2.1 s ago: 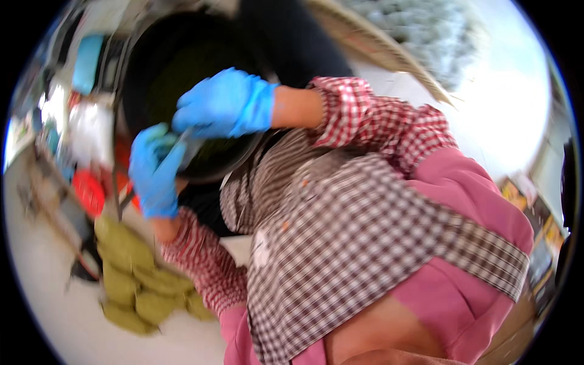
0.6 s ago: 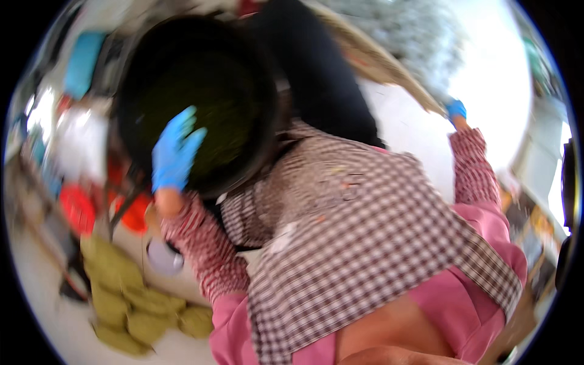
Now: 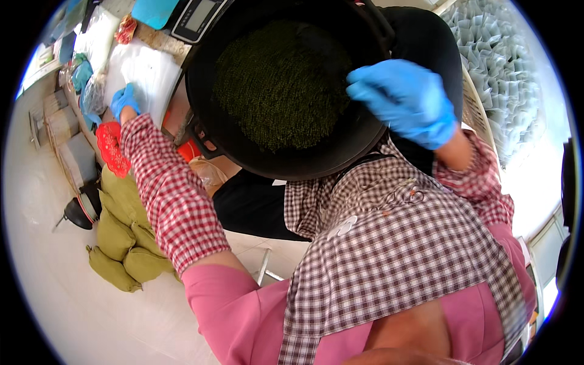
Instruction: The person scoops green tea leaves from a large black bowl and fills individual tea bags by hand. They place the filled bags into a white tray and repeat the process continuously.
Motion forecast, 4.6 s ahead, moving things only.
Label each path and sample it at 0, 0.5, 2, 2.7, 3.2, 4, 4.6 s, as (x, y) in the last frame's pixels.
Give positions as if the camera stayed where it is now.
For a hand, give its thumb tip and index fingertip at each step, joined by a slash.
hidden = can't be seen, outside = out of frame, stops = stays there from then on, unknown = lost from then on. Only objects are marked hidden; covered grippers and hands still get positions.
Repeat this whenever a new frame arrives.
small translucent tea bag: hidden (284, 101) (288, 121) (299, 92) (293, 114) (290, 112) (289, 134)
clump of green tea leaves: hidden hidden hidden hidden (253, 130) (275, 130) (292, 141)
left hand: (128, 84)/(129, 89) (287, 126)/(287, 114) (292, 124)/(281, 115) (260, 106)/(257, 101) (232, 151)/(227, 131) (271, 130)/(265, 121) (288, 124)/(271, 110)
right hand: (362, 90)/(363, 76) (300, 132)/(298, 113) (304, 143)/(301, 120) (317, 98)/(305, 87) (310, 116)/(283, 103) (307, 122)/(281, 101) (303, 128)/(278, 120)

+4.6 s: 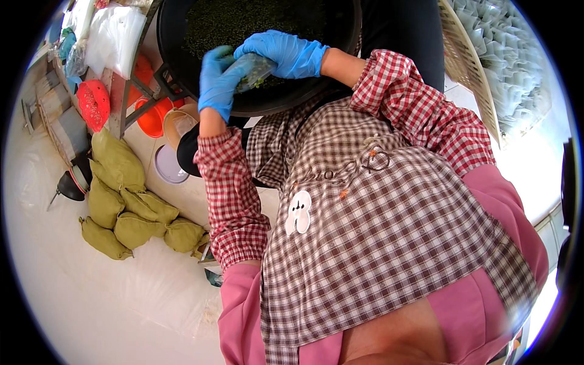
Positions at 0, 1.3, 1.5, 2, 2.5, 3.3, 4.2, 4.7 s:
small translucent tea bag: (250, 70) (253, 19) (254, 10) (551, 144) (514, 133) (542, 95) hidden hidden
small translucent tea bag: hidden hidden hidden hidden hidden hidden (177, 32) (293, 81)
clump of green tea leaves: (253, 78) hidden hidden (551, 144) (513, 134) hidden hidden hidden
left hand: (246, 58)/(232, 48) (243, 68)/(238, 62) (223, 37)/(230, 24) outside (279, 5)/outside (153, 56)/(145, 48) (173, 40)/(169, 32) (283, 77)/(287, 76)
right hand: (266, 65)/(238, 56) (251, 64)/(234, 55) (247, 51)/(235, 46) unknown

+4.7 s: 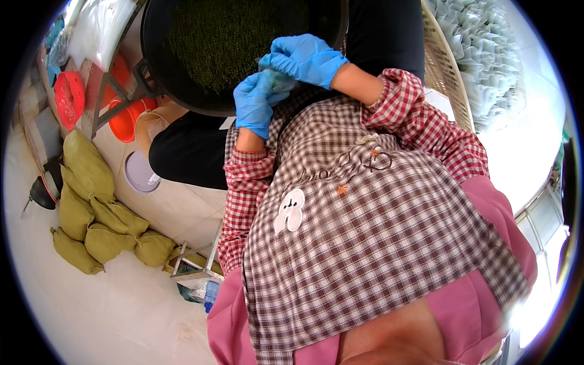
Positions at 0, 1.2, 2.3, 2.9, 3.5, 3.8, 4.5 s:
small translucent tea bag: (278, 80) (266, 10) (243, 47) (240, 50) (250, 39) (404, 65) (501, 125)
clump of green tea leaves: hidden hidden (223, 48) (239, 52) hidden hidden hidden
left hand: (269, 76)/(272, 76) (243, 40)/(234, 30) (218, 49)/(216, 40) (226, 61)/(204, 34) (229, 31)/(226, 38) outside (225, 23)/(223, 7)
right hand: (265, 61)/(279, 55) (279, 13)/(274, 1) (258, 44)/(240, 32) (254, 52)/(234, 35) (267, 29)/(254, 11) unknown

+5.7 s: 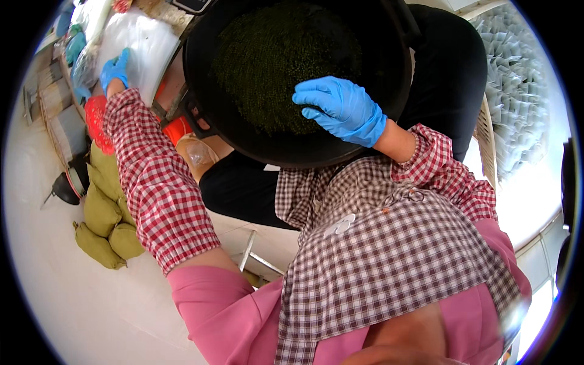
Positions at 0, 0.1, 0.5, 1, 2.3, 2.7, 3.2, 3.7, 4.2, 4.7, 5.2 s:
small translucent tea bag: hidden hidden (272, 77) (313, 125) (305, 66) (293, 91) (292, 103) (299, 71) (294, 95) (295, 64) (288, 76)
left hand: (117, 57)/(113, 61) (120, 58)/(116, 63) (254, 86)/(258, 77) (316, 132)/(318, 126) (252, 93)/(246, 88) (224, 115)/(220, 103) (288, 99)/(275, 87) (264, 101)/(256, 97) (285, 113)/(283, 93) (252, 74)/(246, 72) (238, 104)/(237, 92)
right hand: (302, 110)/(295, 96) (304, 106)/(297, 93) (301, 116)/(300, 89) (312, 134)/(323, 113) (320, 77)/(310, 63) (309, 96)/(293, 82) (302, 99)/(287, 88) (309, 73)/(302, 65) (302, 99)/(289, 86) (308, 74)/(301, 60) (313, 79)/(301, 68)

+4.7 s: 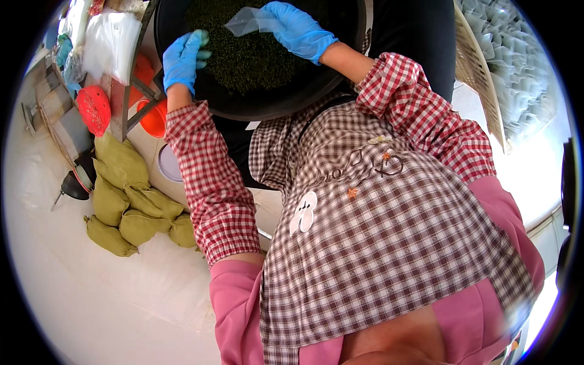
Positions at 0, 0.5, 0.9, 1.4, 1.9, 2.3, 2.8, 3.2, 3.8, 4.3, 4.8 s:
small translucent tea bag: (250, 22) (250, 36) (241, 50) (239, 46) outside hidden hidden hidden (545, 125) (537, 120) hidden
left hand: (212, 39)/(210, 40) (202, 69)/(200, 59) (223, 59)/(203, 42) (219, 58)/(216, 48) (215, 84)/(212, 76) (228, 74)/(226, 69) (231, 73)/(228, 68) (220, 69)/(219, 66) (198, 63)/(195, 59) (199, 62)/(196, 57) (203, 62)/(195, 58)
right hand: (265, 30)/(256, 18) (276, 35)/(261, 27) (264, 51)/(243, 40) (251, 53)/(236, 36) outside unknown

